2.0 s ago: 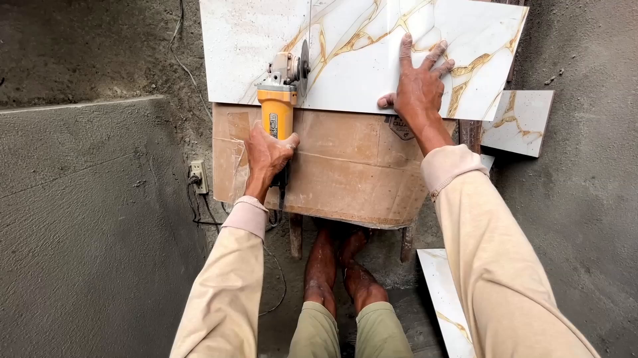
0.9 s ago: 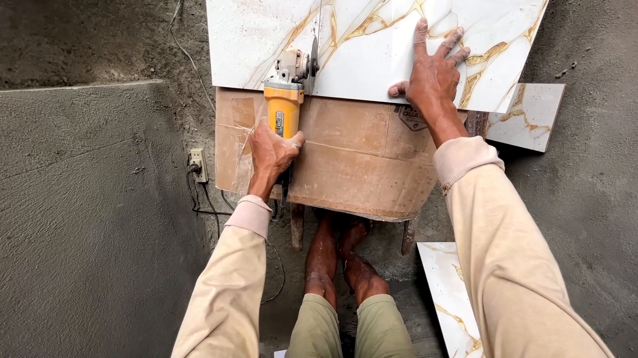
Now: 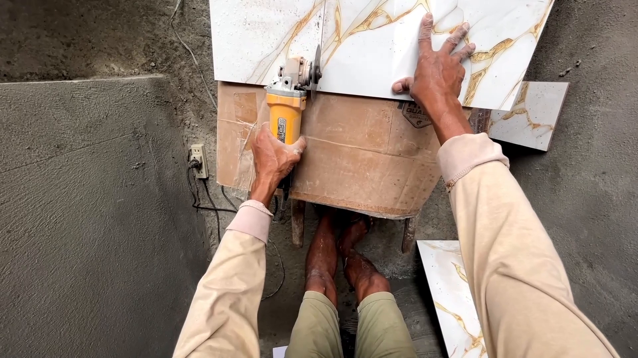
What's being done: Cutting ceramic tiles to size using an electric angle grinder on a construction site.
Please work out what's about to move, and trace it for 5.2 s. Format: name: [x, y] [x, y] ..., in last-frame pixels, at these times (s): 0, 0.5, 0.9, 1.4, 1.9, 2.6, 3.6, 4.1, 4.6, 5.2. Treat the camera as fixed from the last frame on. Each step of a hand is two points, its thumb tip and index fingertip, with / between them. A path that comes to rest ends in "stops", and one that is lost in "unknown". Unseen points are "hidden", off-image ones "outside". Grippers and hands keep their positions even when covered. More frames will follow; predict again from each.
yellow angle grinder: [285, 115] [285, 119] [284, 124] [285, 123] [286, 123] [286, 123] [286, 125] [285, 125] [281, 129] [280, 35]
left hand: [306, 138]/[280, 136] [304, 142]/[281, 140] [304, 145]/[281, 141] [304, 144]/[283, 142] [305, 143]/[284, 142] [306, 143]/[283, 141] [305, 143]/[282, 142] [304, 142]/[281, 141] [303, 144]/[278, 142] [300, 66]/[277, 64]

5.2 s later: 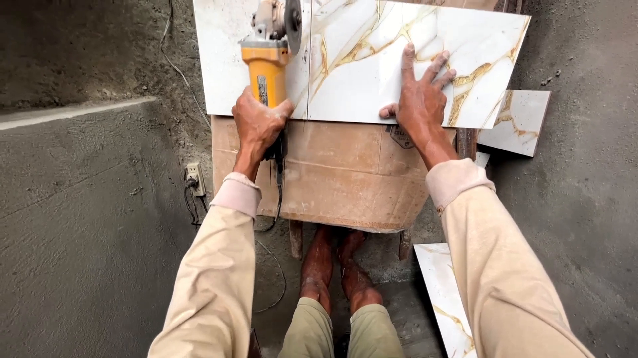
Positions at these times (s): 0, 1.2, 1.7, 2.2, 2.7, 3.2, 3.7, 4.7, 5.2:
yellow angle grinder: [267, 76] [278, 42] [279, 44] [280, 46] [279, 49] [279, 51] [279, 55] [280, 65] [281, 70]
left hand: [289, 103]/[266, 102] [296, 71]/[275, 71] [299, 73]/[275, 71] [298, 74]/[275, 74] [296, 77]/[272, 78] [296, 79]/[272, 79] [298, 82]/[276, 82] [299, 92]/[275, 92] [300, 96]/[277, 95]

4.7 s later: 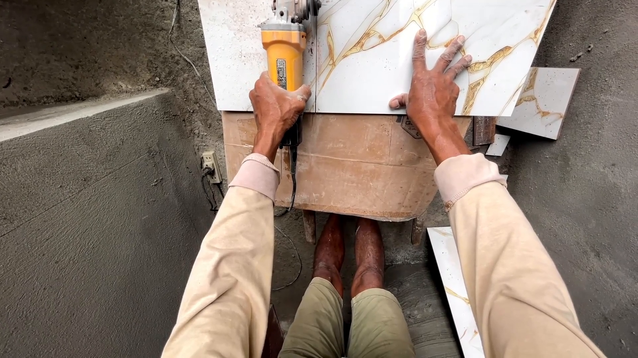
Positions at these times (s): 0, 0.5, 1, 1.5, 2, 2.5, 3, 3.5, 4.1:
yellow angle grinder: [285, 61] [286, 66] [285, 74] [286, 78] [285, 81] [286, 83] [286, 86] [286, 90] [287, 96]
left hand: [305, 88]/[282, 88] [307, 91]/[284, 91] [307, 99]/[283, 98] [305, 104]/[285, 102] [307, 106]/[284, 103] [308, 108]/[284, 106] [308, 114]/[287, 109] [307, 116]/[285, 114] [308, 121]/[286, 116]

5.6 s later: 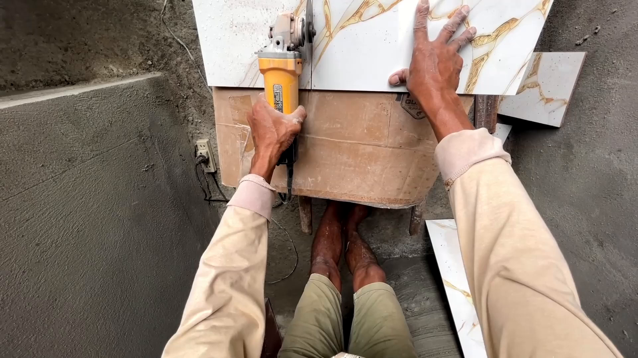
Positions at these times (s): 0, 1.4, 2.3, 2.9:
yellow angle grinder: [281, 83] [280, 96] [277, 93] [277, 114]
left hand: [301, 111]/[281, 110] [302, 125]/[277, 123] [297, 116]/[273, 115] [295, 135]/[272, 133]

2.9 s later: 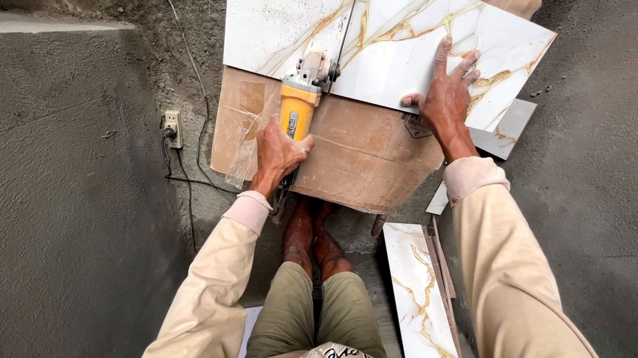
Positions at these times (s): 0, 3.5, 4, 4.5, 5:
yellow angle grinder: [297, 111] hidden hidden [245, 145] [264, 193]
small white tile offcut: [281, 32] [481, 219] [461, 184] [464, 189] [464, 189]
right hand: [400, 99]/[449, 38] [496, 241]/[495, 240] [468, 210]/[470, 208] [473, 203]/[473, 199] [510, 125]/[489, 110]

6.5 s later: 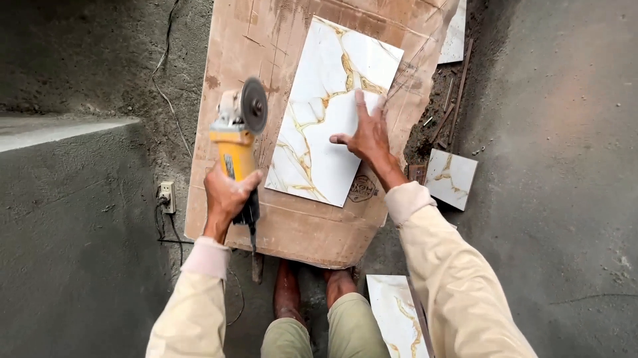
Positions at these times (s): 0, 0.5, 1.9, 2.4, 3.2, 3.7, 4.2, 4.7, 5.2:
yellow angle grinder: [236, 156] [272, 67] [288, 48] stops
left hand: [263, 176]/[243, 171] [288, 98]/[263, 79] [297, 76]/[277, 72] stops
right hand: [332, 138]/[359, 90] [330, 136]/[355, 86] [332, 138]/[358, 87] [331, 138]/[358, 87] [330, 136]/[357, 86] [331, 136]/[357, 86] [330, 136]/[357, 89] [331, 169]/[347, 126] [333, 169]/[348, 126]

